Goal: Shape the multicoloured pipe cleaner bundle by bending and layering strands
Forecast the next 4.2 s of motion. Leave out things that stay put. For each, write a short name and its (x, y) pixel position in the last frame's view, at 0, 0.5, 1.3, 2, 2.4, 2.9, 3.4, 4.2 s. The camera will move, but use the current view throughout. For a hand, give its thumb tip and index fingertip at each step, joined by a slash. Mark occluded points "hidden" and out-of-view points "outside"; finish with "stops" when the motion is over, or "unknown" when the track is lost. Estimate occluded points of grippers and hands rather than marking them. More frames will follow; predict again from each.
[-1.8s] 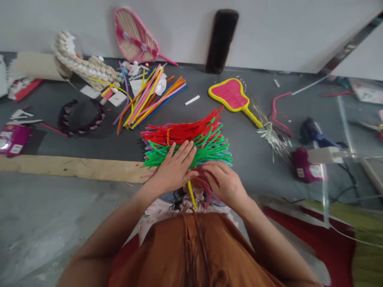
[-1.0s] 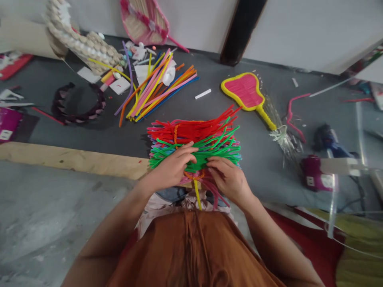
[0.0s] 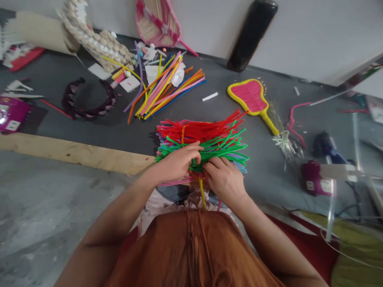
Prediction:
left hand: (185, 161)/(197, 166) (192, 165)/(203, 164) (197, 182)/(208, 165) (198, 185)/(207, 164) (198, 186)/(208, 165) (199, 187)/(207, 164) (200, 181)/(206, 167) (205, 127)/(205, 116)
right hand: (206, 168)/(205, 171) (217, 171)/(213, 167) (218, 169)/(211, 164) (221, 156)/(213, 152) (218, 151)/(220, 155) (234, 145)/(236, 148) (193, 154)/(199, 131) (240, 156)/(231, 144)

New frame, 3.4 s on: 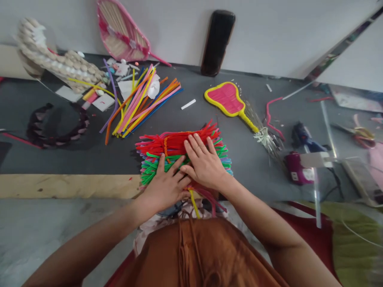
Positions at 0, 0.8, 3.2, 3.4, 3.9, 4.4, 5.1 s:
multicoloured pipe cleaner bundle: (183, 157) (185, 161) (184, 169) (178, 169) (169, 166) (172, 163) (169, 163)
red and yellow handled scissors: (357, 133) (357, 133) (334, 137) (251, 159) (245, 155) (240, 151) (240, 151)
left hand: (191, 192)/(195, 176) (186, 139)/(185, 127) (196, 141)/(191, 141) (187, 139)/(182, 140) (177, 145)/(184, 134) (180, 142)/(180, 133) (184, 138)/(183, 131)
right hand: (179, 166)/(182, 142) (223, 164)/(212, 153) (325, 105)/(309, 93) (239, 134)/(228, 133) (208, 140)/(199, 132) (200, 177)/(190, 169) (187, 161)/(184, 146)

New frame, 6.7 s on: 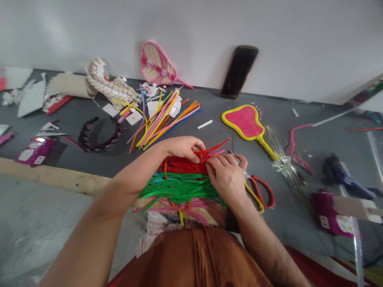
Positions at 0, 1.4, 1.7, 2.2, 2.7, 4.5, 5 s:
multicoloured pipe cleaner bundle: (182, 183) (187, 183) (186, 183) (183, 182) (183, 182) (159, 143) (183, 167)
red and yellow handled scissors: (253, 185) (244, 177) (246, 180) (260, 178) (211, 206) (252, 192) (258, 184)
left hand: (201, 167)/(204, 157) (199, 162)/(204, 155) (200, 158)/(203, 151) (184, 152)/(188, 151) (187, 154)/(189, 154) (161, 204)/(169, 193) unknown
right hand: (208, 162)/(208, 164) (243, 172)/(237, 168) (255, 195)/(253, 184) (259, 191)/(263, 177) (224, 240)/(198, 204) (235, 175)/(230, 159) (231, 144)/(226, 151)

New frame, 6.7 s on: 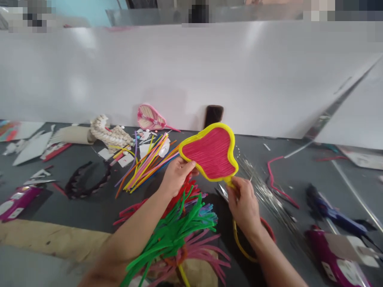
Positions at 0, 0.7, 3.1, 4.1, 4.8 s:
pink fan with yellow rim and handle: (211, 153) (208, 159) (208, 159) (224, 175) (220, 175)
left hand: (200, 161)/(197, 163) (201, 170)/(197, 161) (204, 176)/(197, 161) (215, 176)/(213, 174) (214, 184)/(211, 174)
right hand: (229, 186)/(228, 181) (222, 191)/(224, 187) (221, 190)/(223, 184) (225, 187)/(225, 180) (224, 189)/(222, 181)

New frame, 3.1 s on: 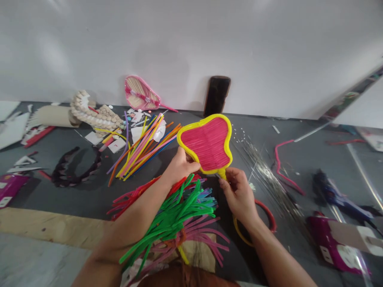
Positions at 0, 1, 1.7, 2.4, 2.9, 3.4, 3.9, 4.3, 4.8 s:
multicoloured pipe cleaner bundle: (172, 215) (172, 215) (172, 215) (172, 215) (172, 215) (172, 209) stops
red and yellow handled scissors: (251, 217) (251, 217) (251, 217) (251, 217) (251, 217) (242, 217) (245, 212) (247, 211) (283, 255)
pink fan with yellow rim and handle: (208, 144) (225, 162) (220, 162) (216, 163) (237, 150) stops
left hand: (203, 164)/(194, 147) (216, 166)/(213, 161) (213, 174)/(210, 161) (212, 173)/(209, 160) (155, 166)/(155, 153) (179, 240)/(175, 206) (188, 239)/(185, 206) (193, 243)/(186, 205) (196, 242)/(187, 204)
right hand: (221, 179)/(224, 172) (227, 177)/(226, 167) (225, 179)/(223, 169) (234, 175)/(229, 174) (251, 164)/(253, 156) (242, 231)/(239, 218) (245, 233)/(248, 217) (253, 222)/(255, 204) (280, 276)/(267, 230)

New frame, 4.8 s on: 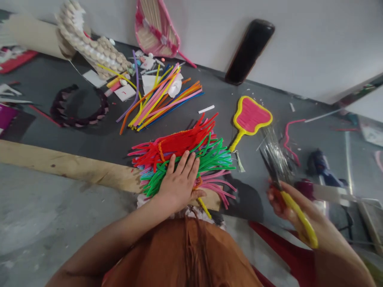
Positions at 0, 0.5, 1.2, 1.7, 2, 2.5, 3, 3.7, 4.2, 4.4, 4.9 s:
multicoloured pipe cleaner bundle: (184, 161) (183, 158) (185, 158) (187, 161) (181, 155) (177, 153) (180, 153) (186, 157) (192, 162) (192, 170) (184, 170)
red and yellow handled scissors: (284, 195) (248, 199) (245, 199) (244, 198) (245, 190) (248, 171) stops
blue hot glue gun: (323, 169) (323, 169) (323, 169) (323, 169) (323, 169) (323, 169) (323, 169) (347, 165) (331, 165) (322, 164) (297, 164)
left hand: (204, 188)/(198, 159) (183, 177)/(190, 170) (186, 177)/(190, 173) (191, 188)/(196, 185) (190, 171)/(191, 172) (193, 170)/(189, 169) (193, 170)/(190, 168) unknown
right hand: (278, 208)/(268, 182) (243, 206)/(233, 194) (243, 208)/(242, 191) (242, 205)/(242, 188) (244, 198)/(247, 180) (306, 196)/(301, 185) (342, 225)/(330, 218) (357, 178)/(353, 173) unknown

